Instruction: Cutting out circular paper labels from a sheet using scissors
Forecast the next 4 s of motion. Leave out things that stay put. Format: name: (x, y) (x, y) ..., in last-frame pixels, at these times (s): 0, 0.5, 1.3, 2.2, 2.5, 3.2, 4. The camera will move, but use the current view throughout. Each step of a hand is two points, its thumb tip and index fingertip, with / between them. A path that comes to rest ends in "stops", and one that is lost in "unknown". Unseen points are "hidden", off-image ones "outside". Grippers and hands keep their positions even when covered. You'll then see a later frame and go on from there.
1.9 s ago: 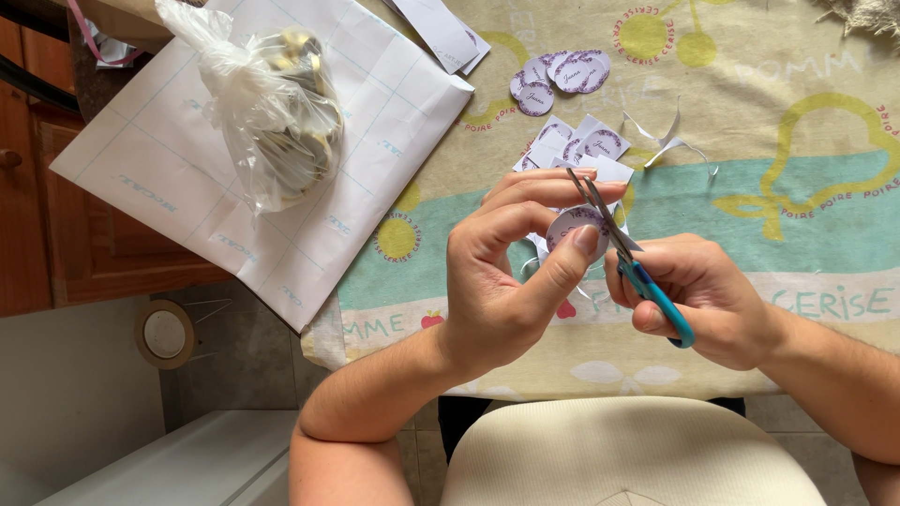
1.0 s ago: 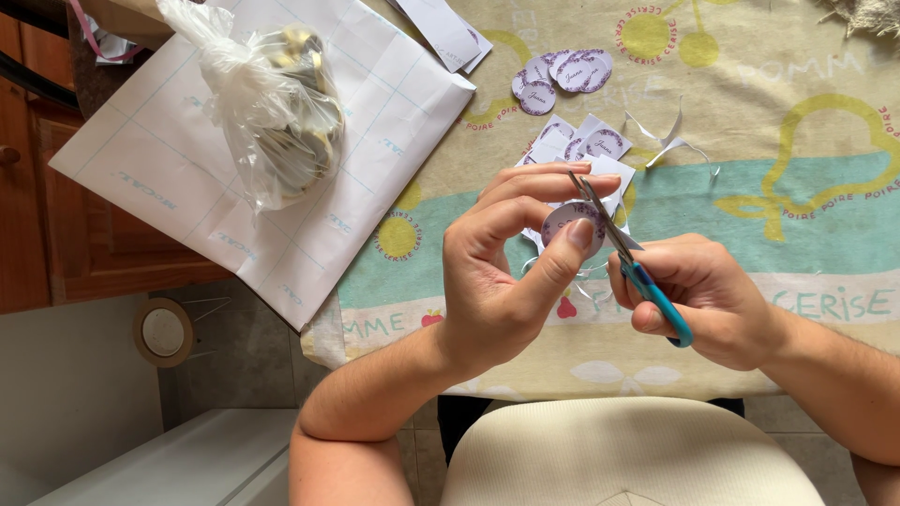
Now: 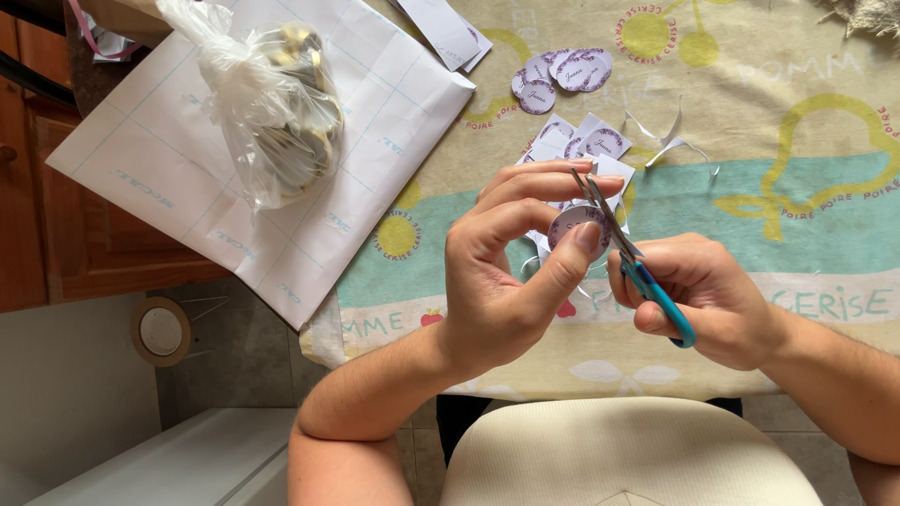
teal-handled scissors: (631, 259) (634, 262) (634, 263) (631, 262) (635, 264) (638, 264) (660, 258)
left hand: (593, 226)/(581, 258) (602, 233)/(578, 265) (603, 232)/(586, 261) (605, 233)/(577, 266) (604, 236)/(571, 272) (601, 241)/(568, 276) (609, 241)/(573, 269)
right hand: (642, 316)/(651, 315) (646, 318)/(648, 313) (648, 317)/(644, 316) (638, 315)/(640, 313) (644, 319)/(646, 314) (649, 324)/(664, 314) (687, 312)/(687, 321)

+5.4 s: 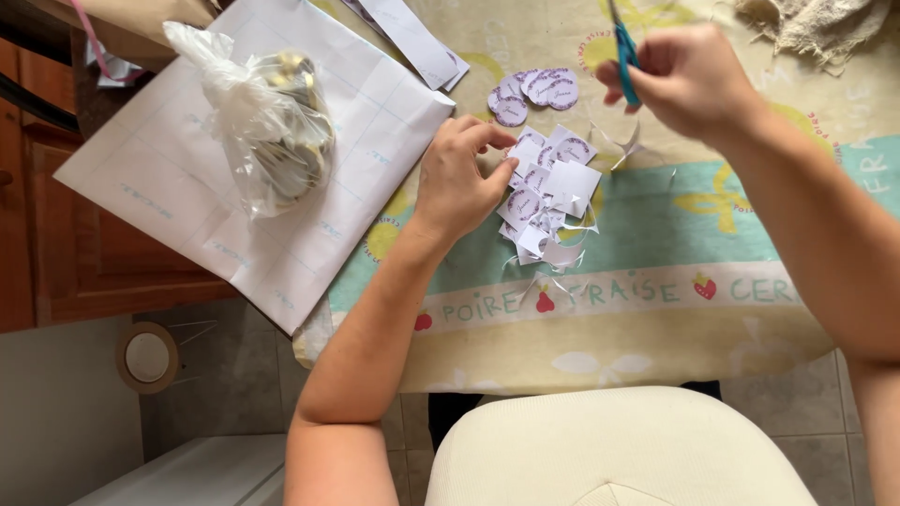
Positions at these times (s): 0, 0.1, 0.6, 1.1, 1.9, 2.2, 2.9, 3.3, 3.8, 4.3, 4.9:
teal-handled scissors: (624, 45) (637, 67) (662, 72) (656, 80) (614, 166) (615, 177) (589, 221) (590, 223) (591, 225) (596, 231) (599, 234)
square paper label with purple circle print: (523, 207) (523, 207) (523, 207) (526, 214) (577, 199) (563, 187) (556, 196) (554, 199) (554, 201) (557, 208) (559, 215)
left hand: (511, 161)/(512, 148) (513, 168)/(513, 155) (522, 222)/(514, 198) (530, 235)/(518, 198) (585, 213)/(574, 215) (571, 190)/(558, 180) (560, 190)/(561, 199) (556, 195)/(558, 204) (555, 198)/(554, 208) (559, 206)/(554, 220) (562, 211)/(557, 230)
right hand: (597, 72)/(608, 85) (618, 97)/(617, 102) (637, 106)/(635, 109) (628, 107)/(629, 115) (590, 208)/(602, 208) (611, 217)/(600, 228) (580, 255)/(568, 271) (584, 259)/(580, 282) (585, 261)/(593, 285) (599, 270)/(594, 281) (603, 274)/(591, 277)

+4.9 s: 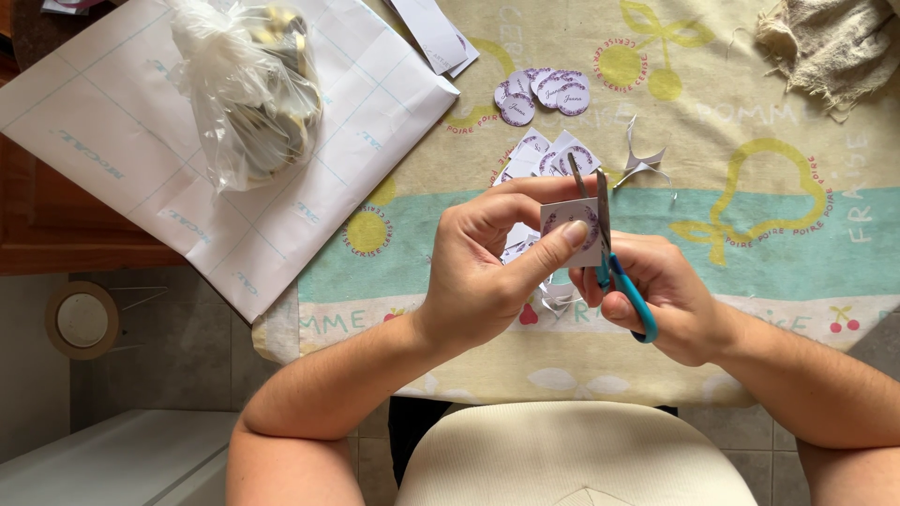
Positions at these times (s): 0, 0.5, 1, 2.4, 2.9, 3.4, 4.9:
square paper label with purple circle print: (571, 232) (570, 235) (568, 241) (562, 241) (556, 242) (553, 236) (550, 237)
left hand: (579, 230)/(570, 250) (579, 232)/(545, 260) (576, 236)/(537, 266) (578, 234)/(585, 264) (570, 232)/(578, 262) (566, 225)/(575, 259) (573, 236)/(590, 247)
right hand: (611, 302)/(590, 299) (612, 304)/(602, 307) (617, 313)/(612, 308) (611, 315)/(608, 313) (603, 321)/(594, 323) (604, 302)/(598, 314) (607, 307)/(601, 319)

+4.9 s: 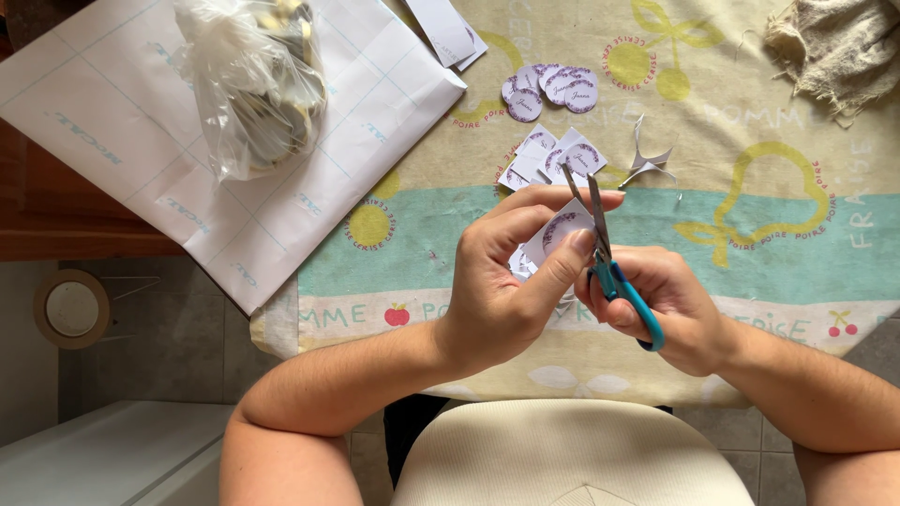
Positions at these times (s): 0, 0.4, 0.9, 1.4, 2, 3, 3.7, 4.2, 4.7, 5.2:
teal-handled scissors: (607, 263) (609, 265) (603, 270) (619, 279) (615, 276) (625, 285) (614, 273) (623, 265) stops
square paper label with purple circle print: (561, 235) (558, 237) (556, 236) (571, 253) (566, 250) (573, 263) (566, 248) (575, 237) stops
left hand: (585, 234)/(601, 246) (587, 234)/(603, 250) (577, 229)/(599, 233) (596, 248)/(598, 309) (596, 243)/(602, 284) (602, 260)/(614, 290) (589, 234)/(588, 297) (589, 239)/(603, 248) (591, 241)/(605, 273) (588, 241)/(594, 256)
right hand: (616, 306)/(606, 318) (616, 314)/(615, 318) (612, 316)/(605, 329) (625, 331)/(608, 316) (623, 327)/(622, 327) (642, 341)/(621, 328) (626, 322)/(606, 322) (630, 313)/(615, 320) (631, 313)/(617, 316) (633, 314)/(628, 320)

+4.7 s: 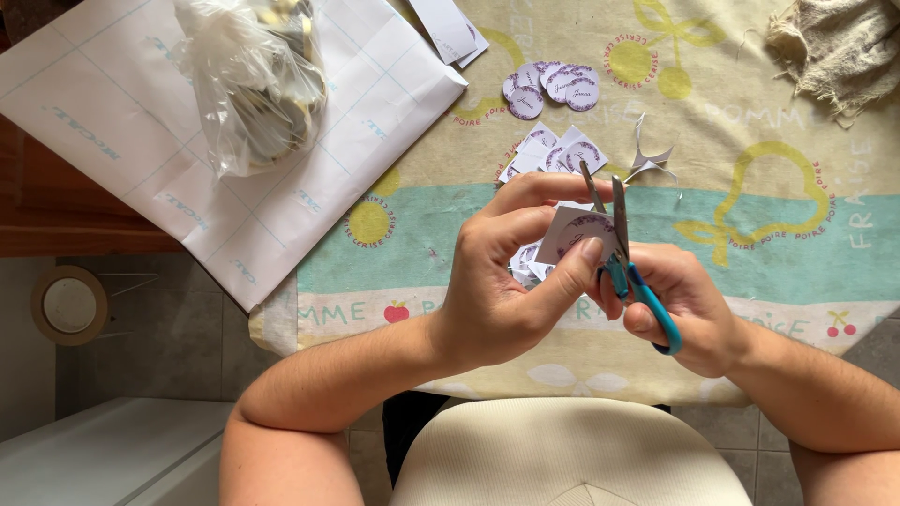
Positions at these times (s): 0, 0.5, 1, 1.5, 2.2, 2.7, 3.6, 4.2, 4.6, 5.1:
square paper label with purple circle print: (577, 238) (575, 233) (579, 236) (575, 235) (572, 226) (567, 221) (565, 218) (580, 231) (580, 231) (589, 238)
left hand: (594, 240)/(607, 272) (591, 239)/(596, 254) (589, 243)/(596, 290) (587, 242)/(598, 259) (588, 238)/(598, 241) (584, 229)/(597, 246) (577, 225)/(590, 228) (589, 237)/(587, 265) (588, 234)/(559, 269) (594, 244)/(576, 281)

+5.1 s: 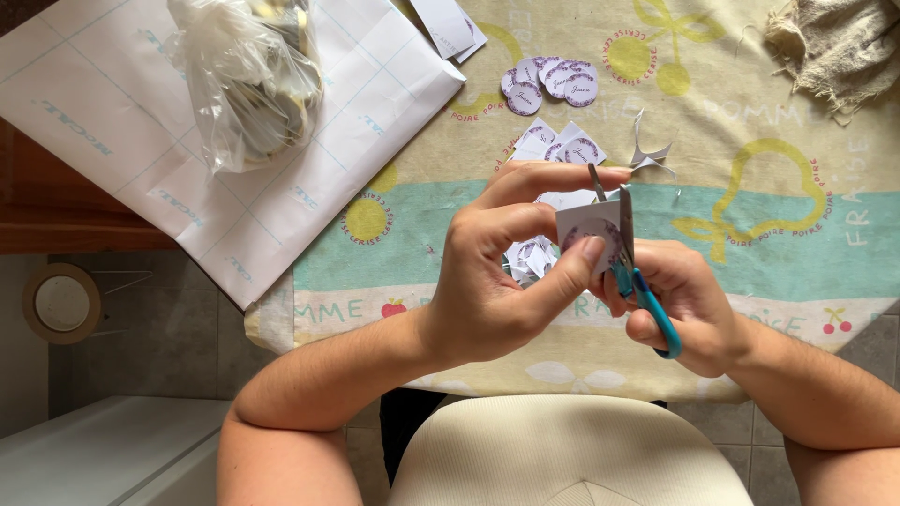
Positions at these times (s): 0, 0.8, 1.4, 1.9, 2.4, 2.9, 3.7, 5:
left hand: (595, 240)/(577, 278) (586, 230)/(572, 264) (593, 235)/(589, 266) (600, 243)/(602, 279) (594, 235)/(585, 268) (602, 250)/(594, 282) (596, 238)/(592, 269) (596, 242)/(587, 266)

